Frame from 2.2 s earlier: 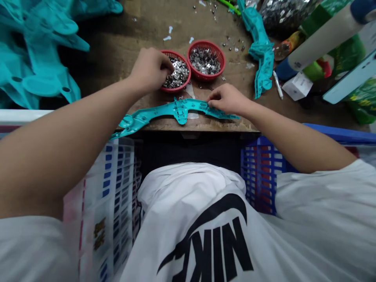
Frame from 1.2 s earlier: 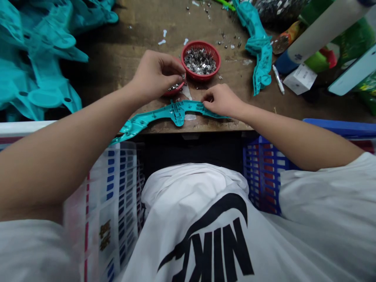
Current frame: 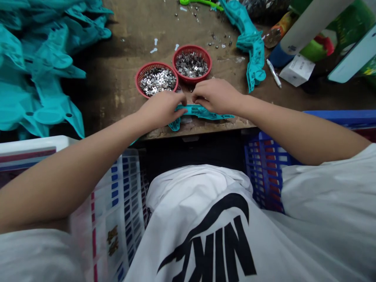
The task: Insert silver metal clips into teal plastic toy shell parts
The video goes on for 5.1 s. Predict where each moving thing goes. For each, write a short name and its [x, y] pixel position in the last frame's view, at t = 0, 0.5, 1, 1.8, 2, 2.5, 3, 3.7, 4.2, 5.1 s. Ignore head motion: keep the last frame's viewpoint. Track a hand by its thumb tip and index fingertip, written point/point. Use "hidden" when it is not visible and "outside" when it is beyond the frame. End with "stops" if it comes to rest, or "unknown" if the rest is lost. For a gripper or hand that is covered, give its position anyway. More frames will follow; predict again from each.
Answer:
teal plastic toy shell: [181, 113] [187, 116] [186, 117] [184, 110] [184, 112] stops
small orange and yellow screwdriver: hidden hidden hidden [204, 105] [203, 107] [200, 109] [200, 107] [197, 93] [208, 90] [213, 77]
left hand: [182, 110]/[186, 108] [184, 118]/[190, 118] [184, 118]/[190, 118] [176, 114]/[180, 101] [177, 114]/[185, 105] [182, 110]/[182, 111] [179, 112]/[183, 113] [179, 113]/[189, 107] [179, 113]/[185, 110] [180, 113]/[186, 111]
right hand: [194, 103]/[188, 103] [196, 110]/[190, 114] [195, 110]/[190, 113] [208, 107]/[202, 104] [206, 109]/[201, 106] [206, 110]/[204, 110] [205, 108]/[205, 109] [199, 111]/[193, 109] [207, 112]/[201, 114] [205, 112]/[200, 110]

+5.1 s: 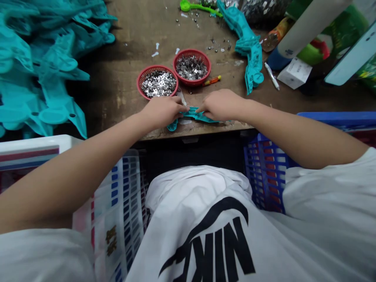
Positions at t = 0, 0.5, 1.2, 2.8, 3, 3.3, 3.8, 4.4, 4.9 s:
teal plastic toy shell: [187, 113] [188, 111] [189, 112] hidden [248, 38] [253, 37] [249, 38] [248, 28] [248, 33]
left hand: [179, 114]/[186, 112] [180, 113]/[183, 115] [179, 117]/[181, 116] [194, 119]/[189, 123] [193, 119]/[188, 123] [191, 120]/[186, 124] [189, 117]/[186, 117] outside unknown

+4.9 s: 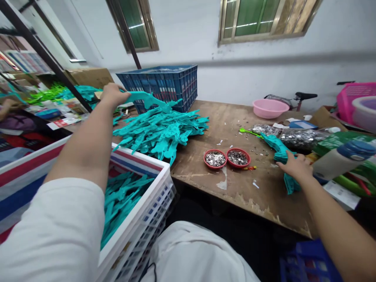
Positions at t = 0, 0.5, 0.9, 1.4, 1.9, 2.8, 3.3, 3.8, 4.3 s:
teal plastic toy shell: hidden [216, 97] [251, 141] [228, 185] [220, 180] stops
right hand: [276, 159]/[284, 152] [257, 124]/[241, 123] [249, 150]/[255, 148] [233, 183]/[237, 186] [237, 159]/[235, 160] [242, 155]/[240, 155] [242, 180]/[242, 180] [235, 185]/[239, 184] [240, 184]/[236, 184]

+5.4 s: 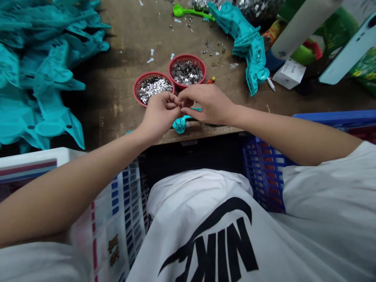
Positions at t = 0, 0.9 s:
teal plastic toy shell: [180, 123] [188, 118]
left hand: [188, 109]/[178, 107] [187, 129]/[187, 132]
right hand: [180, 108]/[174, 106] [196, 114]/[194, 117]

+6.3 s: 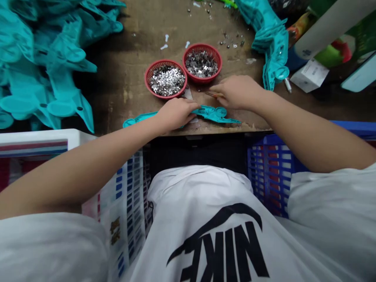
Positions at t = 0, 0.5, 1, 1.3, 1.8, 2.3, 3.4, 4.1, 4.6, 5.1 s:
teal plastic toy shell: [197, 112] [199, 112] [198, 111] [199, 112] [200, 112] [245, 13] [233, 44] [230, 38] stops
teal plastic toy shell: hidden hidden hidden hidden hidden hidden outside [186, 112] stops
small orange and yellow screwdriver: [213, 94] [223, 92] stops
left hand: [192, 114]/[200, 110] [194, 114]/[199, 113] [193, 115]/[197, 112] [193, 114]/[198, 113] [192, 114]/[199, 112] [127, 37]/[131, 31] outside [117, 143]/[132, 104] [178, 105]/[182, 101] [161, 79]/[169, 86]
right hand: [218, 99]/[211, 94] [214, 113]/[209, 115] [211, 114]/[205, 114] [211, 115]/[207, 115] [210, 123]/[198, 107] [241, 63]/[252, 37] [228, 83]/[230, 70] [244, 20]/[232, 30] [221, 63]/[215, 63] [213, 69]/[214, 75]

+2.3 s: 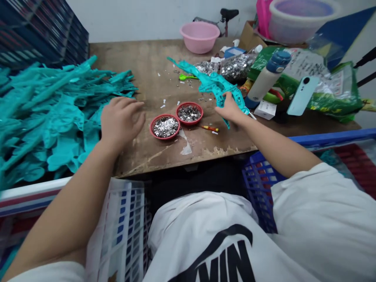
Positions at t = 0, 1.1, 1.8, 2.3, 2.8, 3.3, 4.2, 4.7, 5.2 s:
teal plastic toy shell: [211, 83] [208, 98] [205, 96] stops
teal plastic toy shell: hidden [36, 81] [181, 146] stops
left hand: [141, 110]/[143, 106] [54, 71]/[22, 90] [129, 178]/[141, 147] [174, 142]/[178, 139] [161, 127]/[167, 130] [167, 121]/[176, 122] [165, 123]/[171, 121] [165, 123]/[172, 120] unknown
right hand: [216, 109]/[219, 94] [210, 122]/[210, 113] [206, 95]/[202, 97] [202, 111]/[198, 111] [198, 114]/[200, 117] [196, 116]/[199, 114] [199, 129]/[200, 128] [195, 141]/[198, 139] [197, 141]/[198, 140]

